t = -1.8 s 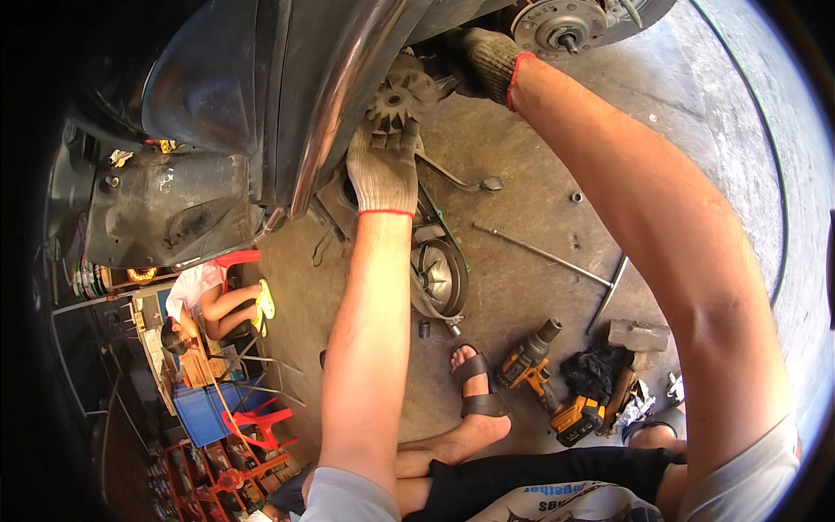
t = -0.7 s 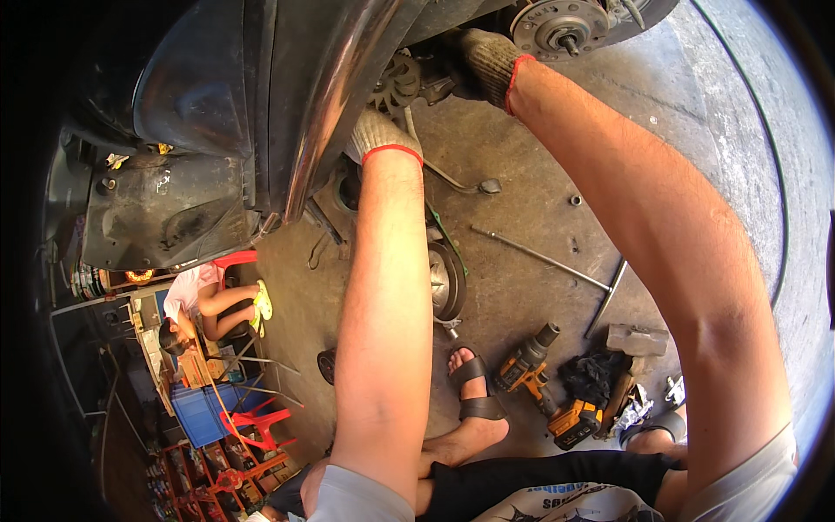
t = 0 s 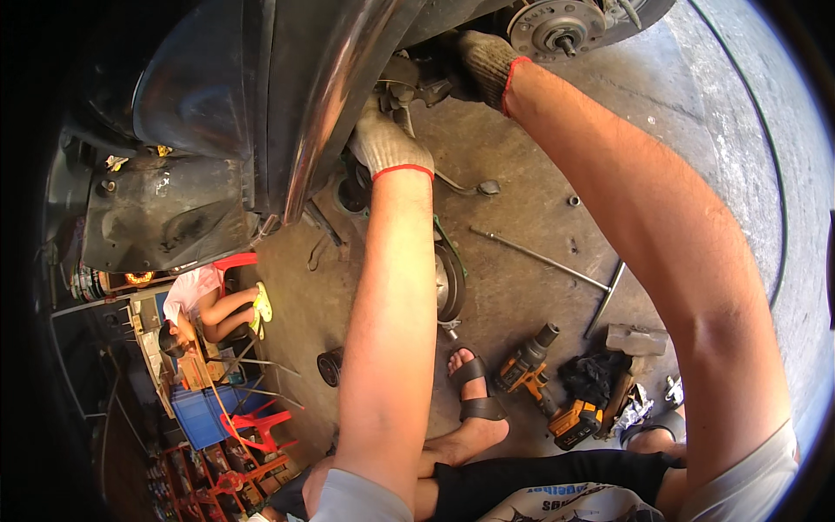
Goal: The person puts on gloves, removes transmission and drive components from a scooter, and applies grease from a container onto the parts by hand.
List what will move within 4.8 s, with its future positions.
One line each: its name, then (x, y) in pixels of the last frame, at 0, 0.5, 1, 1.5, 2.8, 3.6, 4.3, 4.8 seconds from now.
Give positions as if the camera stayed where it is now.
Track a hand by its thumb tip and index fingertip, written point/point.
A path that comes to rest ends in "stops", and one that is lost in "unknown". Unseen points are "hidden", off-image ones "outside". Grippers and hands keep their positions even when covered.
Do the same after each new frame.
finned metal drive pulley face: (393, 82) (412, 77) (398, 77) (396, 73) (398, 77) (396, 75) (405, 75) (392, 78)
left hand: (360, 85)/(368, 77) (419, 66)/(384, 94) (422, 54)/(363, 131) (407, 55)/(372, 116) (361, 70)/(382, 59) (362, 73)/(380, 56) (384, 66)/(382, 78) (412, 62)/(343, 108)
right hand: (438, 52)/(425, 52) (441, 37)/(415, 41) (439, 23)/(419, 33) (444, 20)/(419, 29) (446, 42)/(431, 52) (440, 33)/(427, 50) stops

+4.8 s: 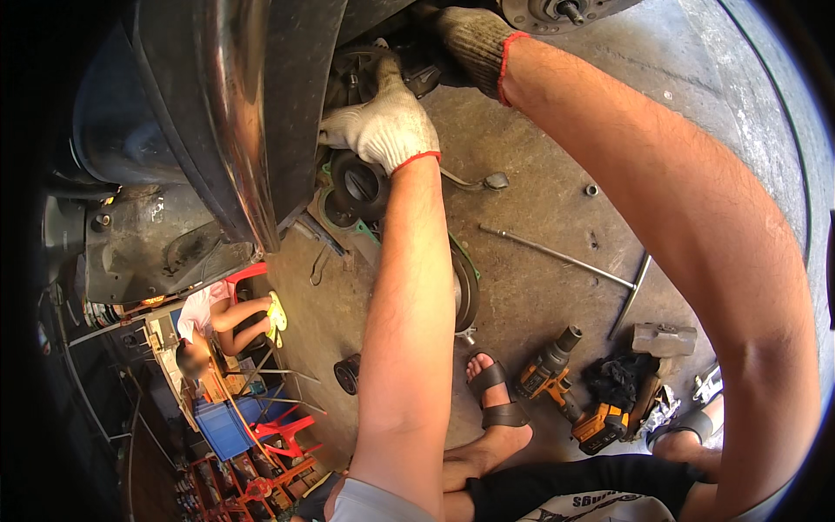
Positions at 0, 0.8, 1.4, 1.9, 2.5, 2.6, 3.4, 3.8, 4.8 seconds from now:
left hand: (378, 57)/(313, 119) (391, 59)/(301, 129) (391, 60)/(305, 129) (405, 114)/(333, 149) (475, 211)/(466, 190) (433, 268)/(431, 251) (377, 296)/(370, 297) (373, 282)/(376, 276) (371, 120)/(372, 118)
right hand: (406, 18)/(391, 44) (401, 51)/(395, 55) (415, 17)/(408, 40) (410, 29)/(400, 43) (420, 19)/(398, 23) (420, 16)/(399, 19) (518, 24)/(517, 12) (495, 7)/(493, 6) (427, 62)/(413, 53)

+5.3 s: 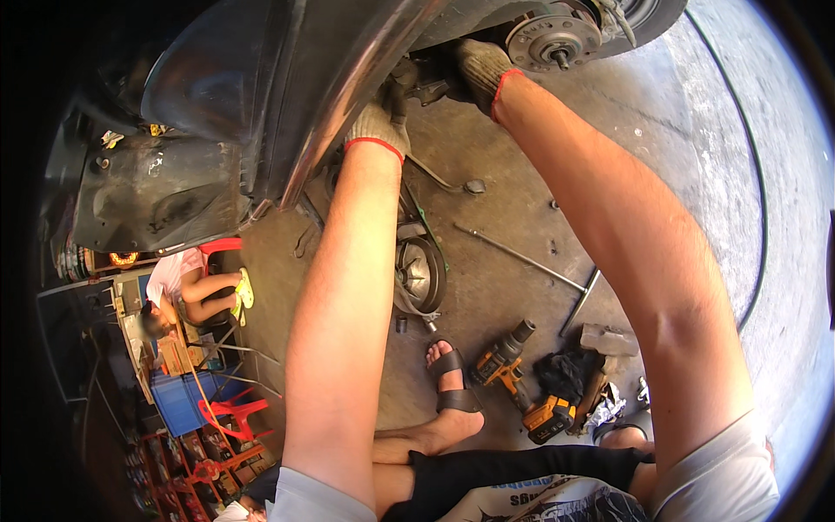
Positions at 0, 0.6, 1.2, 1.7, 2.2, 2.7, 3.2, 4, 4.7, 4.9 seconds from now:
left hand: (380, 64)/(388, 60) (373, 71)/(388, 61) (383, 289)/(383, 287) (397, 306)/(392, 291) (402, 301)/(393, 288) (391, 304)/(394, 291) (436, 135)/(437, 134) (372, 79)/(384, 72) (369, 83)/(377, 80) (362, 86)/(373, 82)
right hand: (452, 64)/(444, 58) (451, 36)/(452, 48) (441, 35)/(421, 39) (494, 61)/(477, 53) (540, 32)/(529, 20) (508, 13)/(471, 20) (454, 58)/(446, 61) (462, 80)/(462, 73) (457, 73)/(452, 67) (458, 77)/(451, 67)

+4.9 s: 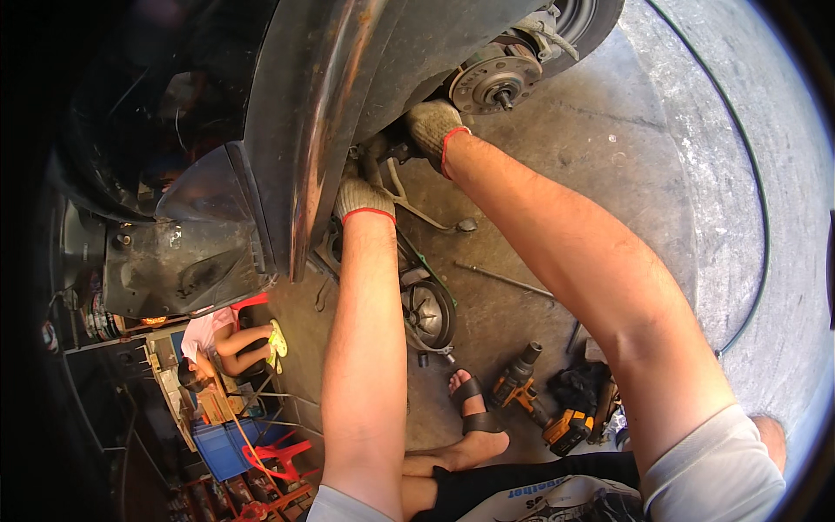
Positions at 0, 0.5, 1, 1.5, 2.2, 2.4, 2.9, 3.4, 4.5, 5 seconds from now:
left hand: (339, 156)/(349, 148) (342, 151)/(353, 134) (340, 153)/(347, 143) (349, 153)/(358, 136) (335, 166)/(338, 150) (356, 159)/(357, 144) (339, 162)/(348, 145) (336, 155)/(346, 140) (351, 146)/(354, 145) (349, 146)/(357, 139)

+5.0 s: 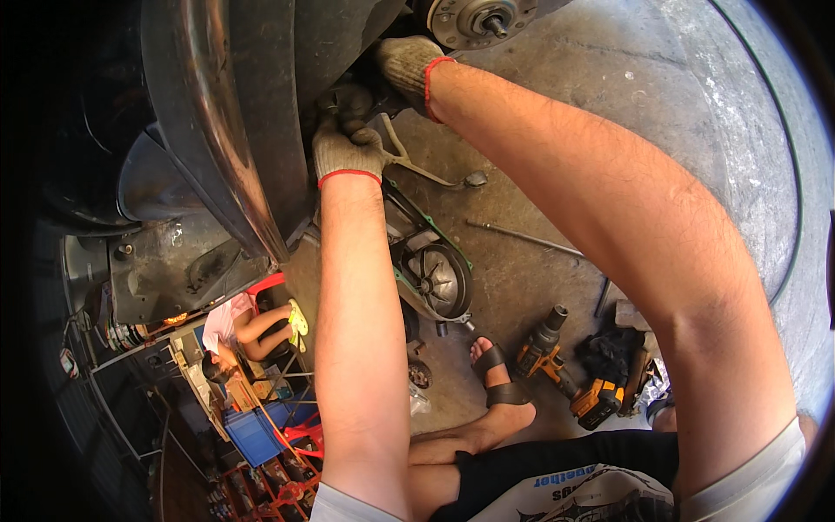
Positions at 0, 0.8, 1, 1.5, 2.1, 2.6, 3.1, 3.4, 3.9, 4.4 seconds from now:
left hand: (328, 115)/(335, 105) (324, 112)/(331, 109) (328, 114)/(334, 100) (330, 116)/(338, 113) (291, 125)/(324, 106) (293, 124)/(319, 100) (319, 106)/(332, 109) (319, 111)/(342, 121) (322, 111)/(343, 112) (334, 129)/(343, 128)
right hand: (388, 91)/(379, 83) (386, 94)/(377, 87) (386, 90)/(373, 81) (381, 92)/(371, 86) (391, 104)/(379, 87) (375, 98)/(368, 88) (381, 90)/(370, 81) (372, 83)/(360, 79) (345, 82)/(340, 76) (338, 62)/(333, 84)

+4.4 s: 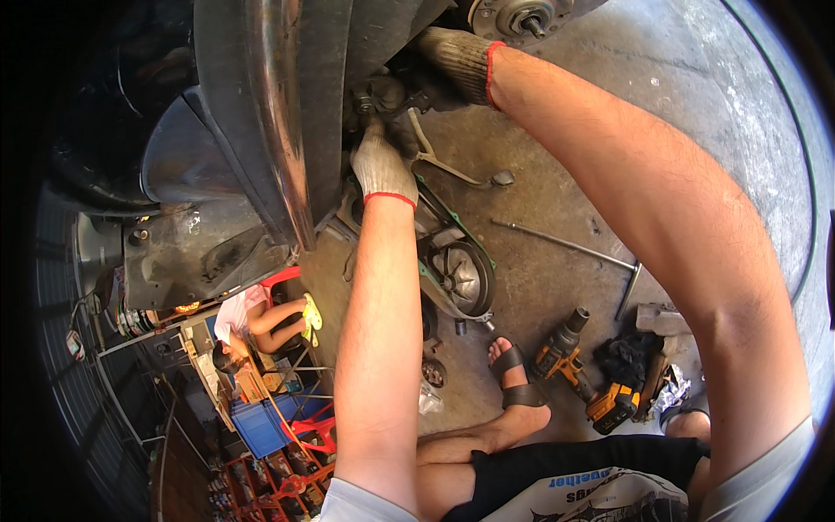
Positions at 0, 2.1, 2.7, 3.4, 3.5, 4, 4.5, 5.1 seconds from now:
left hand: (378, 112)/(387, 112) (494, 213)/(501, 209) (498, 214)/(507, 211) (504, 210)/(511, 207) (505, 209)/(512, 206) (503, 208)/(510, 206) (504, 205)/(512, 202) (407, 142)/(423, 143)
right hand: (391, 44)/(384, 65) (670, 189)/(672, 180) (669, 223)/(671, 212) (683, 199)/(680, 202) (686, 196)/(682, 201) (688, 192)/(683, 201) (693, 191)/(688, 203) (683, 188)/(678, 197)

